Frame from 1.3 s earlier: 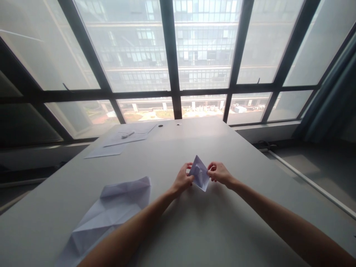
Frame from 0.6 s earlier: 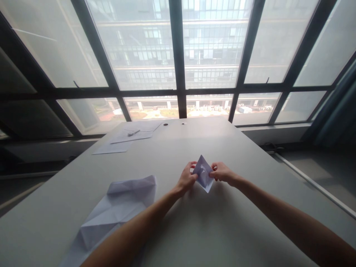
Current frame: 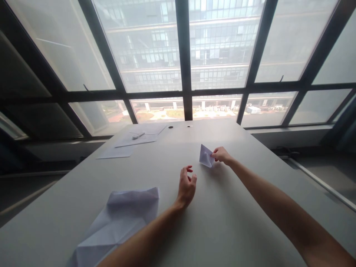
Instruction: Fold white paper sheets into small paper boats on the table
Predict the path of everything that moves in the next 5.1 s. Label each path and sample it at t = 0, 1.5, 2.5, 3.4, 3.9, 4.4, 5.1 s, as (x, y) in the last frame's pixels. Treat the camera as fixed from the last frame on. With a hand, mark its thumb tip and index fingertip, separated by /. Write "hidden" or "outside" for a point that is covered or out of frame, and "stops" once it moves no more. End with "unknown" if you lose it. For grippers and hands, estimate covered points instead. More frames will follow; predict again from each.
small white paper boat: (206, 156) (208, 150) stops
creased white paper sheet: (120, 225) (120, 225) (120, 225) (161, 226) (215, 207) (216, 207) (218, 216)
left hand: (194, 174)/(192, 167) (195, 175)/(194, 168) (153, 181)/(158, 181) (138, 182)/(144, 181) (210, 220)/(209, 184) (208, 199)/(208, 185) (210, 202)/(208, 182)
right hand: (211, 157)/(213, 156) (212, 148)/(214, 149) (169, 206)/(168, 207) (185, 191)/(184, 197) (236, 182)/(234, 177) (218, 199)/(215, 181) (225, 192)/(224, 178)

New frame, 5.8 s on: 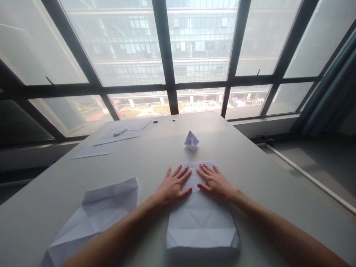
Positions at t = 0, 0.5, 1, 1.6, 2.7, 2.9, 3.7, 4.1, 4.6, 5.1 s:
creased white paper sheet: (200, 200) (200, 199) (200, 200) (200, 199) (200, 199) (202, 195) (203, 191) stops
right hand: (198, 185)/(197, 169) (208, 170)/(207, 158) (197, 189)/(194, 172) (204, 179)/(204, 165) (204, 178)/(204, 165) (206, 175)/(207, 163) (204, 188)/(200, 169) (204, 189)/(201, 169) (208, 191)/(204, 171) (211, 195)/(206, 173)

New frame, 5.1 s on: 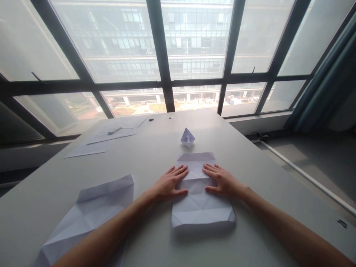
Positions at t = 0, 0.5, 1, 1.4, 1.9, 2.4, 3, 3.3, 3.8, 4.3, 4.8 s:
creased white paper sheet: (199, 187) (198, 184) (197, 182) (195, 172) (198, 169) (199, 176) (196, 185) (197, 186) (199, 185) stops
left hand: (188, 193)/(191, 170) (183, 182)/(190, 169) (179, 172)/(183, 170) (180, 173)/(180, 161) (183, 174)/(184, 164) (188, 188)/(194, 176) (190, 192)/(198, 180) (191, 194)/(199, 179) (192, 194)/(199, 178) (191, 194)/(197, 177) (192, 200)/(199, 178)
right hand: (207, 190)/(202, 169) (209, 182)/(203, 174) (213, 170)/(216, 167) (215, 168)/(219, 152) (216, 165)/(213, 164) (215, 171)/(211, 159) (204, 184)/(196, 179) (200, 191)/(196, 172) (204, 183)/(203, 166) (213, 172)/(210, 163) (207, 181)/(200, 170)

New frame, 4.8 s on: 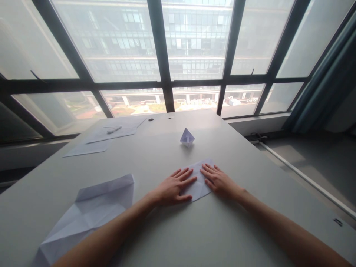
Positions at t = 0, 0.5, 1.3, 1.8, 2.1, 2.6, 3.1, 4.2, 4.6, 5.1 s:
left hand: (191, 199)/(198, 178) (191, 198)/(198, 178) (189, 192)/(195, 182) (188, 193)/(196, 180) (189, 193)/(197, 177) (189, 196)/(199, 185) unknown
right hand: (206, 181)/(199, 170) (206, 180)/(200, 168) (205, 186)/(199, 186) (205, 187)/(196, 177) (204, 187)/(196, 175) (205, 183)/(198, 172) (204, 191)/(195, 176) (205, 185)/(198, 174) (206, 182)/(199, 172) (214, 170)/(212, 159)

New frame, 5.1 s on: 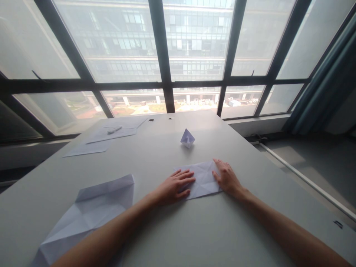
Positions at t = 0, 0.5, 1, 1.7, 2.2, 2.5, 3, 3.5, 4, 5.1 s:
creased white paper sheet: (199, 181) (199, 180) (201, 181) (191, 186) (193, 188) (193, 189) (193, 189) (193, 189) hidden (193, 189)
left hand: (189, 192)/(197, 180) (189, 192)/(197, 180) (190, 190)/(196, 182) (184, 175)/(186, 163) (191, 195)/(197, 177) (191, 198)/(197, 176) (191, 202)/(198, 179) (192, 202)/(199, 180) unknown
right hand: (214, 171)/(212, 160) (215, 170)/(211, 159) (220, 161)/(217, 157) (201, 190)/(197, 188) (200, 194)/(197, 172) (202, 204)/(196, 174) (201, 194)/(196, 173) (201, 191)/(196, 173) unknown

